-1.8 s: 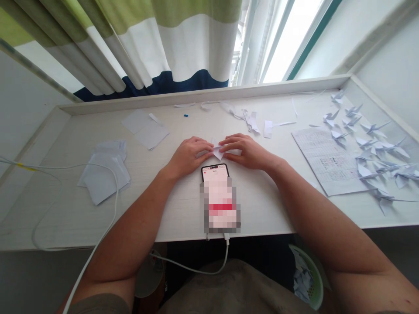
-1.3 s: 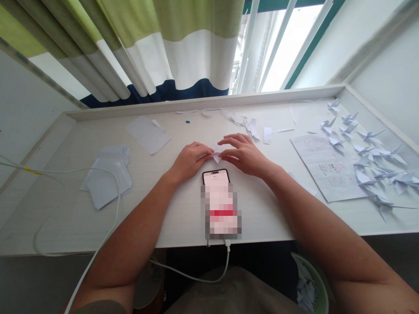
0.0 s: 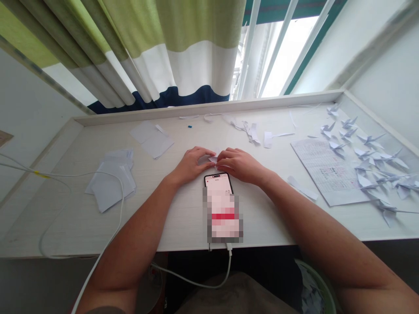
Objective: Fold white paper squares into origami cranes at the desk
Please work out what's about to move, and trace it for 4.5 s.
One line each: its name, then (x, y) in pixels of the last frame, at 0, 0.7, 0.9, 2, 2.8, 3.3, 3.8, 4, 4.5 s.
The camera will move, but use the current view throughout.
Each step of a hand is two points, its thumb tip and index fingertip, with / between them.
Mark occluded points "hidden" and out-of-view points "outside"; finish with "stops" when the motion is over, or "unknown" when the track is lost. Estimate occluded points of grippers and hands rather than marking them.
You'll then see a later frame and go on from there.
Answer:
left hand: (214, 162)/(216, 156) (214, 163)/(214, 152) (213, 162)/(212, 153) (213, 157)/(216, 151) (212, 157)/(216, 154) (214, 158)/(217, 159) (214, 157)/(218, 157) stops
right hand: (217, 167)/(217, 169) (221, 152)/(220, 156) (221, 149)/(221, 153) (222, 151)/(225, 157) (221, 160)/(217, 156) (220, 158)/(217, 159) (222, 157)/(219, 156) (221, 154)/(219, 150) (220, 153)/(220, 154)

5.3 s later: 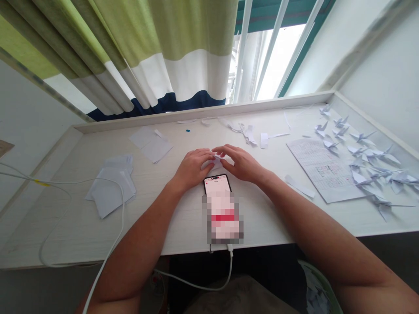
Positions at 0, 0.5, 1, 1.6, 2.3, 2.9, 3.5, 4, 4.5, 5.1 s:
left hand: (212, 163)/(217, 160) (208, 159)/(218, 158) (212, 162)/(216, 162) (213, 159)/(216, 157) (212, 161)/(218, 158) (213, 166)/(217, 163) (213, 161)/(212, 148) (213, 164)/(213, 162) (213, 163)/(214, 165) (217, 172)/(217, 173)
right hand: (222, 159)/(212, 154) (223, 161)/(212, 161) (225, 159)/(220, 155) (227, 159)/(221, 159) (222, 163)/(216, 163) (222, 168)/(216, 166) (223, 166)/(215, 161) (221, 160)/(221, 162) (224, 161)/(221, 163) (227, 167)/(223, 170)

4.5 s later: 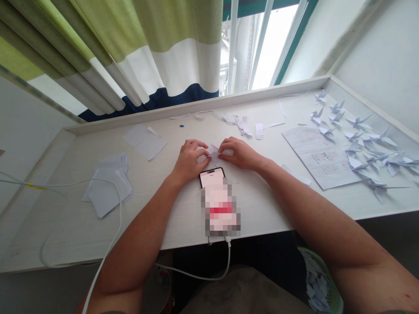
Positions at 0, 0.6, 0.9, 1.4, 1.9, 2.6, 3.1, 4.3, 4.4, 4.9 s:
left hand: (209, 157)/(209, 159) (212, 165)/(213, 166) (212, 159)/(212, 162) (207, 154)/(207, 154) (209, 157)/(206, 156) stops
right hand: (219, 155)/(217, 156) (223, 160)/(219, 163) (218, 159)/(219, 162) (216, 157)/(216, 159) (218, 157)/(215, 159) (215, 154)/(214, 156) (214, 152)/(213, 153) (216, 144)/(220, 143) (217, 143)/(220, 143) (218, 143)/(217, 142)

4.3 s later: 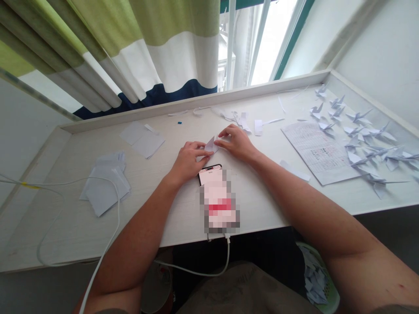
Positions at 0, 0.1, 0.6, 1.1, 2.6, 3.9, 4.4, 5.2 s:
left hand: (208, 157)/(214, 154) (209, 157)/(214, 154) (209, 155)/(215, 153) (209, 155)/(214, 153) (207, 155)/(215, 154) (209, 151)/(207, 153) (214, 149)/(211, 149) (212, 145)/(208, 144)
right hand: (215, 141)/(219, 139) (216, 140)/(219, 139) (217, 140)/(216, 138) (219, 136)/(219, 134) (228, 140)/(218, 143) (216, 142)/(215, 144) (209, 145)/(209, 147) (211, 136)/(213, 141)

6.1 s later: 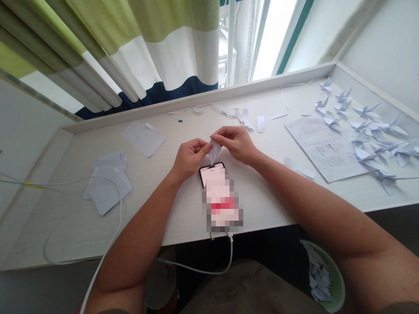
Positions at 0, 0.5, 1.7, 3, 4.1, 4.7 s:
partly folded white origami paper: (214, 150) (217, 150) (212, 152) (197, 138) (208, 144) (211, 149)
left hand: (214, 144)/(211, 150) (217, 144)/(212, 151) (210, 138)/(206, 142) (185, 125)/(184, 134) (215, 140)/(213, 145) (220, 146)/(217, 148)
right hand: (210, 136)/(213, 141) (212, 128)/(214, 139) (206, 142)/(209, 143) (205, 143)/(204, 141) (209, 133)/(212, 140) (210, 135)/(215, 142)

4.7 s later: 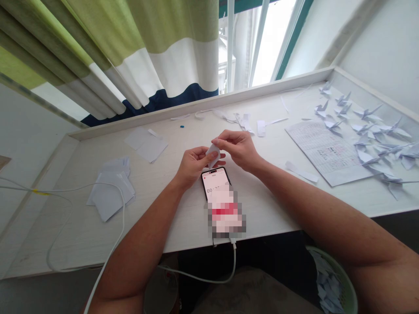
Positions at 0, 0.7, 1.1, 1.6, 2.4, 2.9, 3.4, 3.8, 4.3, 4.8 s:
left hand: (221, 151)/(218, 153) (220, 150)/(222, 152) (220, 149)/(223, 156) (216, 148)/(214, 155) (208, 151)/(206, 149) (210, 156)/(213, 157) (210, 154)/(212, 156) (210, 152)/(210, 156) (210, 154)/(209, 152) (210, 153)/(209, 150)
right hand: (211, 140)/(217, 147) (215, 131)/(217, 144) (214, 132)/(215, 143) (208, 142)/(214, 149) (215, 148)/(220, 151) (217, 156)/(213, 159) (215, 151)/(214, 156) (214, 151)/(216, 154) (215, 150)/(217, 152) (215, 149)/(214, 150)

